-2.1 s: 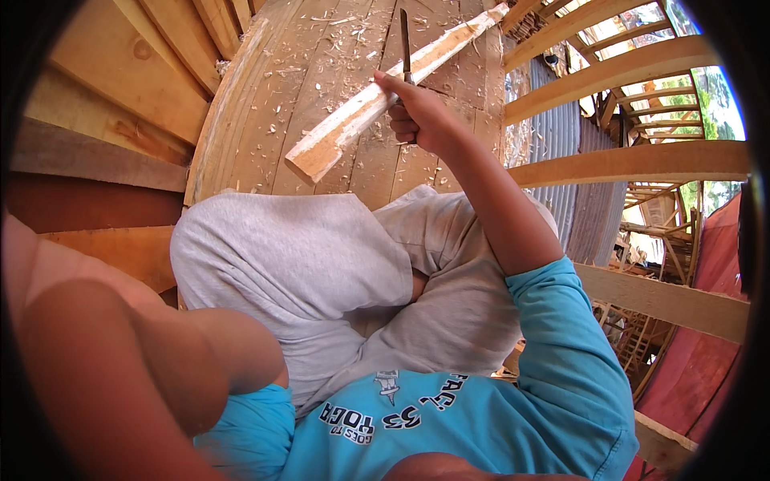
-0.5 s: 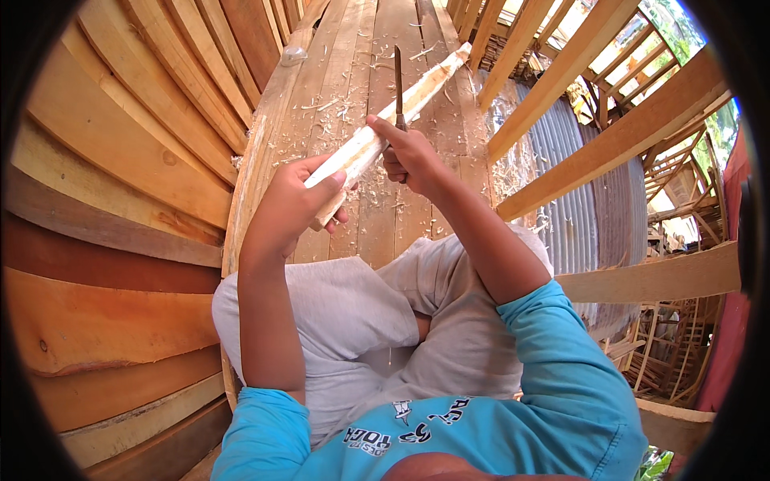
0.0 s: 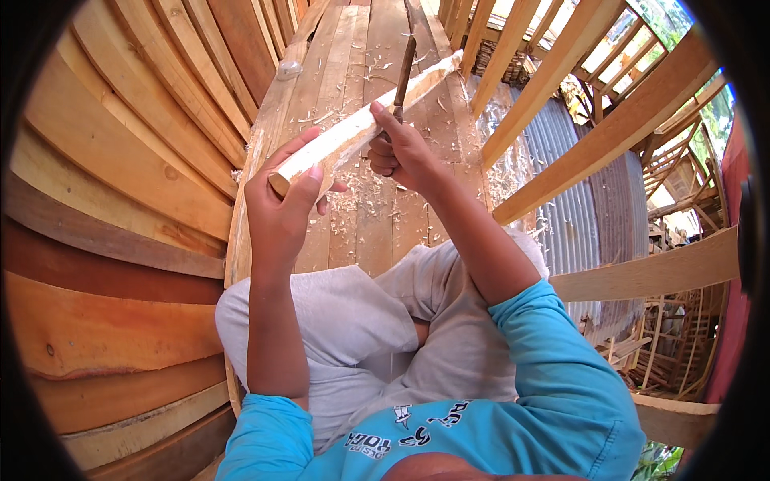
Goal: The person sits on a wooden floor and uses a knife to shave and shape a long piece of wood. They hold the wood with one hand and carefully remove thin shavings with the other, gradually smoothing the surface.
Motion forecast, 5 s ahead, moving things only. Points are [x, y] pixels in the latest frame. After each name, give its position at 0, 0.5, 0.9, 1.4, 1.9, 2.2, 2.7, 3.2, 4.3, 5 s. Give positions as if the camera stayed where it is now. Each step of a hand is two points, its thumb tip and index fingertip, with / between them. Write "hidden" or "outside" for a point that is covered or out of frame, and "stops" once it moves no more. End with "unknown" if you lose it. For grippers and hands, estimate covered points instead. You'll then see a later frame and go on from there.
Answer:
long pale piece of wood: [371, 120] [348, 124] [360, 128] [362, 127] [365, 128] [367, 127] [365, 128] [355, 120] [372, 143] [391, 149]
knife with dark handle: [403, 87] [383, 77] [392, 80] [393, 76] [389, 76] [392, 77] [349, 131] [371, 115] [342, 186] hidden
left hand: [317, 164]/[317, 132] [269, 192]/[277, 147] [292, 187]/[303, 148] [278, 191]/[300, 149] [275, 186]/[297, 147] [293, 172]/[313, 143] [243, 181]/[271, 210] [234, 186]/[247, 208] [316, 192]/[348, 215] [342, 200]/[371, 225]
right hand: [377, 105]/[391, 140] [356, 103]/[377, 139] [361, 103]/[387, 137] [363, 103]/[386, 137] [364, 103]/[389, 137] [368, 103]/[387, 133] [370, 153]/[380, 164] [391, 136]/[403, 139] [373, 173]/[383, 191] [450, 128]/[449, 140]

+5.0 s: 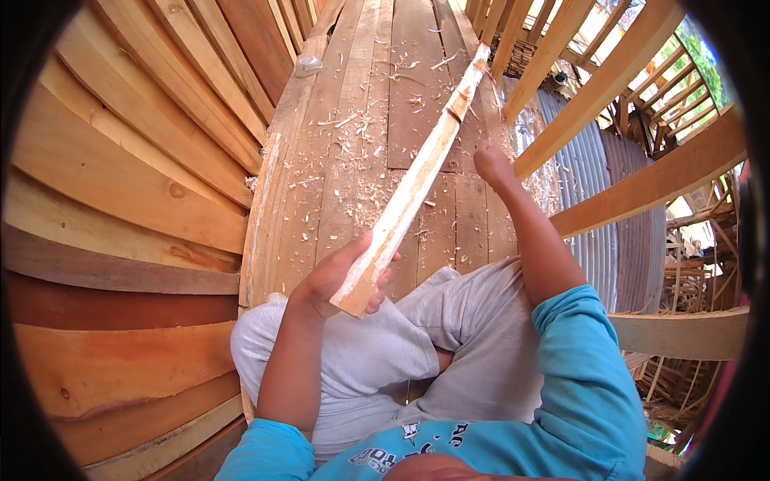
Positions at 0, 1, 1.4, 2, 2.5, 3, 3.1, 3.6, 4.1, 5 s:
long pale piece of wood: [421, 172] [380, 160] [413, 156] [392, 151] [405, 166] [431, 169] [419, 162] [407, 161] [414, 158] [414, 143]
knife with dark handle: hidden [376, 175] [386, 170] [399, 163] [456, 146] [426, 140] [425, 134] [402, 159] [415, 141] [439, 110]
left hand: [366, 229]/[397, 256] [310, 205]/[346, 214] [346, 208]/[382, 218] [322, 210]/[358, 228] [345, 210]/[380, 220] [385, 229]/[409, 240] [380, 229]/[409, 237] [370, 223]/[391, 253] [366, 225]/[388, 255] [353, 207]/[380, 237]
right hand: [481, 141]/[478, 153] [407, 165]/[415, 183] [480, 146]/[478, 158] [423, 153]/[425, 171] [456, 142]/[448, 160] [450, 146]/[462, 159] [451, 148]/[463, 159] [434, 155]/[442, 175] [479, 129]/[483, 145] [450, 129]/[458, 155]

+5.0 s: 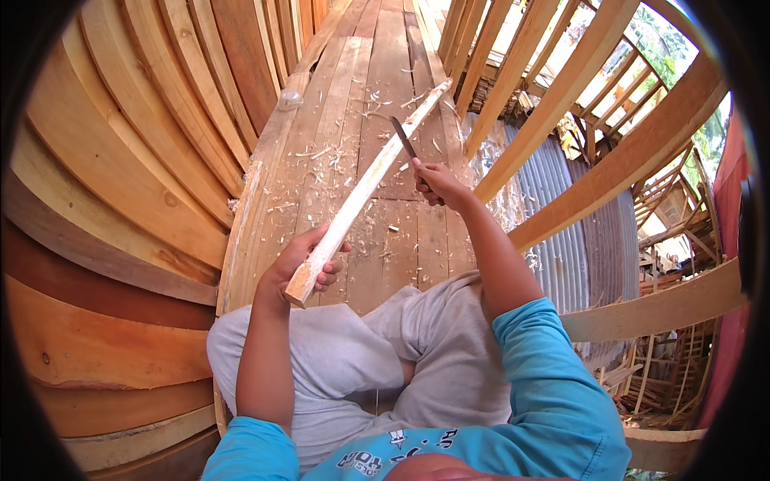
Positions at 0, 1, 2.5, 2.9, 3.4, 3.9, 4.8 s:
long pale piece of wood: [379, 168] [371, 173] [376, 176] [381, 178] [372, 179] [371, 182] [376, 178]
knife with dark handle: [405, 142] [378, 154] [384, 152] [401, 146] [383, 152] [362, 165] [382, 152]
right hand: [414, 159]/[422, 182] [394, 163]/[409, 188] [408, 155]/[409, 177] [416, 151]/[415, 172] [408, 154]/[410, 178] [387, 168]/[395, 192] [400, 155]/[407, 181]

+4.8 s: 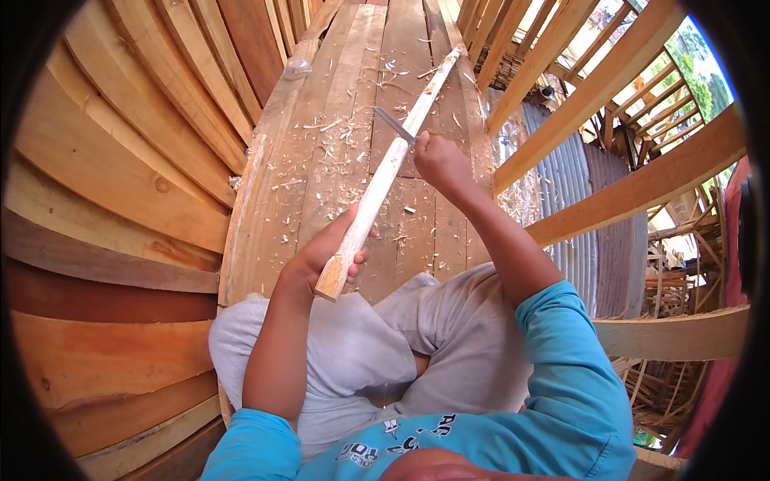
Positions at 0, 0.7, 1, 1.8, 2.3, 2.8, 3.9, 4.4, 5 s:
long pale piece of wood: [393, 159] [384, 160] [380, 163] [389, 156] [380, 164] [406, 165] [374, 60] [342, 112] [298, 117]
knife with dark handle: [399, 129] [388, 134] [374, 148] [399, 132] [360, 166] [416, 121] [368, 127] [382, 129] [347, 86]
left hand: [351, 207]/[371, 238] [345, 204]/[366, 235] [344, 203]/[366, 234] [344, 202]/[365, 235] [334, 200]/[360, 232] [388, 261]/[382, 248] [321, 10]/outside outside unknown
right hand: [420, 134]/[426, 161] [413, 143]/[418, 171] [406, 146]/[413, 175] [416, 144]/[422, 172] [390, 164]/[402, 193] [400, 142]/[414, 166] [378, 161]/[378, 142] [389, 161]/[379, 160] [360, 128]/[357, 129]

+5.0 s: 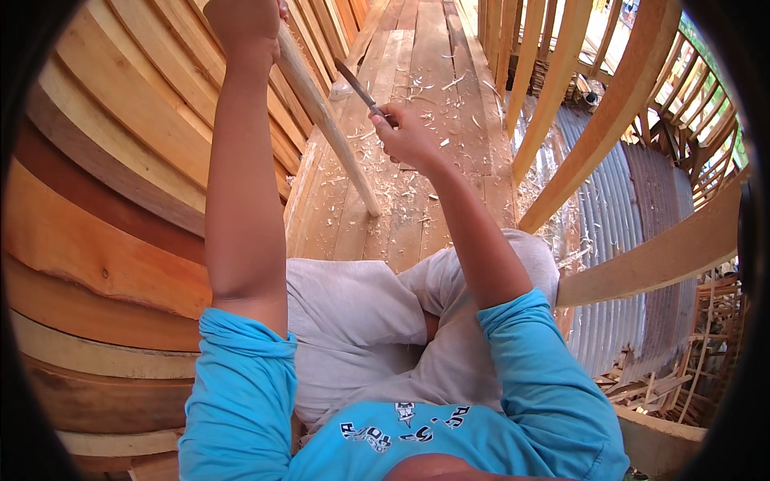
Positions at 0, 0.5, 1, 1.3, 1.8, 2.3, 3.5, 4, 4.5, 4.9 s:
long pale piece of wood: [313, 102] [319, 91] [329, 76] [311, 64] [310, 61] [308, 58] [284, 75] [280, 81] [275, 86] [259, 98]
knife with dark handle: [362, 93] [365, 103] [365, 130] [350, 118] [356, 128] [382, 162] [337, 136] [353, 146] [330, 140] [328, 149]
left hand: outside outside outside outside outside outside outside/[241, 1] [239, 12]/[220, 20] [244, 17]/[226, 19] [262, 61]/[245, 62]
right hand: [374, 120]/[375, 123] [374, 129]/[381, 122] [380, 133]/[372, 161] [372, 127]/[366, 151] [375, 146]/[375, 163] [383, 170]/[383, 179] [363, 159]/[364, 171] [371, 156]/[365, 176] [351, 152]/[354, 172] [348, 154]/[351, 179]

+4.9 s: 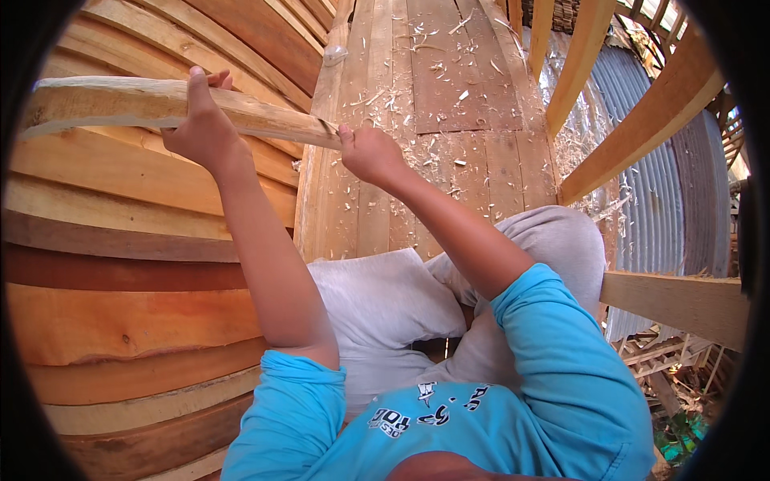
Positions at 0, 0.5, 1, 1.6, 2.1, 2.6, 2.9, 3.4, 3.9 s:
long pale piece of wood: [217, 108] [230, 108] [239, 98] [255, 55] [257, 57] [246, 37] [225, 73] [214, 103] [218, 107]
knife with dark handle: [328, 129] [366, 129] [336, 116] [359, 105] [359, 107] [370, 119] [328, 105] [322, 124] [342, 125]
left hand: [203, 67]/[187, 74] [222, 76]/[227, 83] [228, 62]/[229, 66] [281, 31]/[277, 33] [279, 27]/[277, 31] [281, 24]/[273, 26] [264, 57]/[251, 58] [239, 84]/[232, 89] [230, 86]/[223, 88]
right hand: [352, 131]/[362, 156] [371, 141]/[382, 162] [353, 132]/[364, 150] [372, 135]/[379, 147] [378, 138]/[385, 147] [374, 133]/[378, 155] [342, 125]/[346, 145] [339, 141]/[345, 160] [353, 146]/[357, 163]

